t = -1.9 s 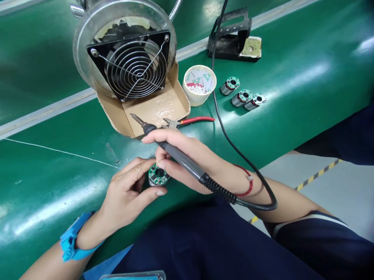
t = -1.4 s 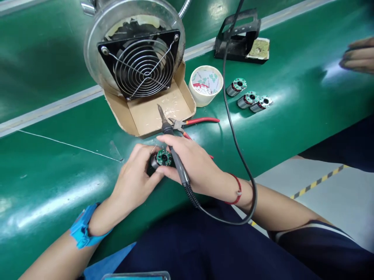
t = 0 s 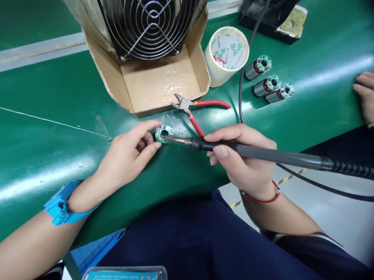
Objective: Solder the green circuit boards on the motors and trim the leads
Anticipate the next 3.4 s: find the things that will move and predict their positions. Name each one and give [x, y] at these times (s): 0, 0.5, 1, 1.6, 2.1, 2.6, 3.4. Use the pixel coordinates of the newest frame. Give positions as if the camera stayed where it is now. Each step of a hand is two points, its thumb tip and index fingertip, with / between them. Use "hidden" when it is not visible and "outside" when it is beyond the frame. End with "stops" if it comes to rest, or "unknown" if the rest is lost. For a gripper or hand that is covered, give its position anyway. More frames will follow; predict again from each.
soldering iron: [266, 155] [237, 124] [222, 109] [220, 122] [237, 99] [235, 108] [264, 139]
red-handled side cutters: [193, 110] [193, 110] [192, 110] [190, 143] [198, 107] stops
solder wire: [58, 123] [58, 123] [58, 123] [58, 123] [58, 123] [58, 123] [46, 100]
motor with green circuit board: [163, 135] [163, 135] [161, 138] [157, 141] [152, 134] [152, 135] [155, 141]
left hand: [155, 144]/[160, 126] [155, 144]/[158, 122] [162, 146]/[163, 127] [162, 150]/[158, 133] [159, 145]/[151, 125] [158, 149]/[155, 123] [136, 140]/[140, 143]

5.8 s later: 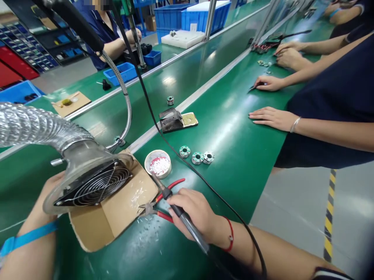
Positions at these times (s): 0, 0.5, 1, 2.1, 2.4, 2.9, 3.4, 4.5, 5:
soldering iron: [180, 213] [181, 198] [190, 217] [154, 270] [154, 271] [149, 269] [147, 266] outside [183, 276]
motor with green circuit board: [119, 142] [71, 187] [24, 232] outside outside outside [134, 261] [142, 248] [142, 248]
right hand: [171, 208]/[166, 205] [171, 194]/[168, 190] [174, 208]/[169, 205] outside/[115, 267] outside/[113, 270] outside/[118, 272] [141, 262]/[119, 255] [163, 278]/[157, 271] [160, 274]/[158, 264]

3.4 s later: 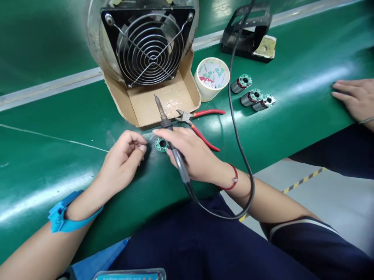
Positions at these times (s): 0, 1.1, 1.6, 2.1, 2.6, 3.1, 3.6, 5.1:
soldering iron: [175, 152] [235, 167] [235, 159] [234, 159] [245, 143] [218, 117] [210, 139] [225, 127]
red-handled side cutters: [195, 121] [195, 121] [195, 121] [195, 121] [195, 121] [194, 120] [189, 149] [190, 124]
solder wire: [58, 139] [82, 133] [86, 132] stops
motor with green circuit board: [162, 145] [162, 144] [162, 145] [162, 145] [162, 145] [160, 147] [158, 150] [40, 55]
left hand: [146, 148]/[146, 145] [156, 151]/[163, 137] [157, 151]/[163, 137] [157, 151]/[163, 137] [156, 150]/[162, 132] unknown
right hand: [168, 148]/[151, 133] [191, 162]/[193, 154] [193, 157]/[194, 150] [194, 157]/[195, 150] [214, 128]/[215, 110] [193, 146]/[203, 109] [203, 150]/[193, 139] [211, 115]/[209, 102]

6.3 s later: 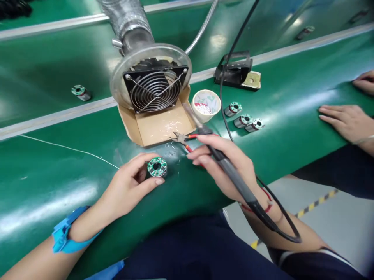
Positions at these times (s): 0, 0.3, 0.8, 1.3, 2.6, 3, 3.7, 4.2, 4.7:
soldering iron: [225, 163] [203, 163] [188, 167] [195, 164] [177, 166] [208, 178] [233, 183] [232, 177] [244, 164]
solder wire: [70, 148] [70, 148] [70, 148] [70, 148] [70, 148] [97, 139] [104, 145] [106, 151] [106, 151]
motor with green circuit board: [157, 168] [172, 177] [171, 177] [176, 176] [167, 165] stops
left hand: [161, 176]/[160, 160] [175, 187]/[180, 165] [173, 185]/[176, 164] [172, 186]/[179, 164] [162, 173]/[162, 160] [150, 167]/[156, 158] [158, 167]/[165, 153] [164, 167]/[169, 156] [164, 167]/[169, 156]
right hand: [200, 158]/[195, 137] [179, 168]/[169, 140] [172, 168]/[157, 151] [175, 168]/[163, 144] [167, 169]/[158, 149] [185, 169]/[177, 154] [193, 178]/[194, 170] [195, 172]/[195, 167] [213, 150]/[212, 141]

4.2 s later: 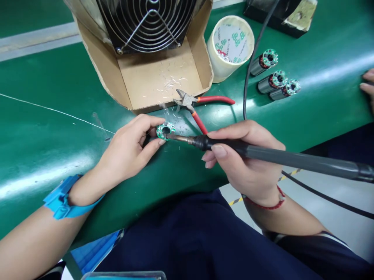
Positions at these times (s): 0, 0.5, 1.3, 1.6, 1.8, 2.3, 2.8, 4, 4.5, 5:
soldering iron: [269, 155] [296, 135] [221, 122] [217, 130] [216, 135] [220, 109] [244, 107] [241, 91] [265, 70] [263, 90]
red-handled side cutters: [196, 105] [196, 105] [198, 134] [193, 139] [193, 139] [195, 106] [200, 100] stops
motor with green circuit board: [165, 131] [165, 132] [164, 135] [162, 139] [161, 138] [158, 130] outside hidden hidden hidden
left hand: [159, 140]/[166, 126] [159, 139]/[165, 125] [165, 146]/[162, 125] [167, 146]/[161, 129] [165, 145]/[161, 127] [157, 143]/[161, 119] [43, 18]/outside unknown
right hand: [205, 147]/[206, 140] [238, 114]/[242, 98] [208, 136]/[198, 123] [206, 142]/[196, 128] [205, 139]/[199, 127] [194, 120]/[203, 98] [225, 92]/[227, 69] [230, 79]/[219, 61] [258, 60]/[245, 46] [250, 78]/[242, 61]

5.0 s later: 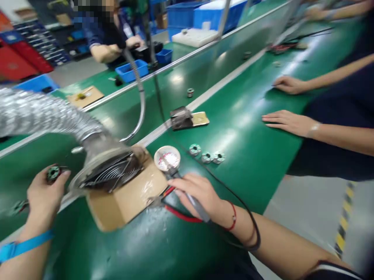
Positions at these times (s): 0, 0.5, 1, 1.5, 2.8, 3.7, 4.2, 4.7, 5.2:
soldering iron: [188, 194] [175, 271] [159, 255] hidden [159, 257] [155, 255] [156, 260] outside outside
solder wire: [78, 262] [78, 262] [78, 262] [78, 262] [78, 262] [78, 262] outside [63, 264] [62, 279]
motor with green circuit board: [54, 173] [138, 260] [144, 277] [145, 276] [147, 276] [147, 258] [145, 251] stops
left hand: [78, 163]/[71, 160] outside/[141, 245] outside/[150, 257] outside/[151, 255] outside/[156, 253] [149, 270]/[147, 251] [126, 259]/[127, 254] [126, 262]/[137, 262] [136, 259]/[142, 244]
right hand: [179, 190]/[170, 186] [153, 261]/[131, 254] [136, 273]/[122, 243] unknown

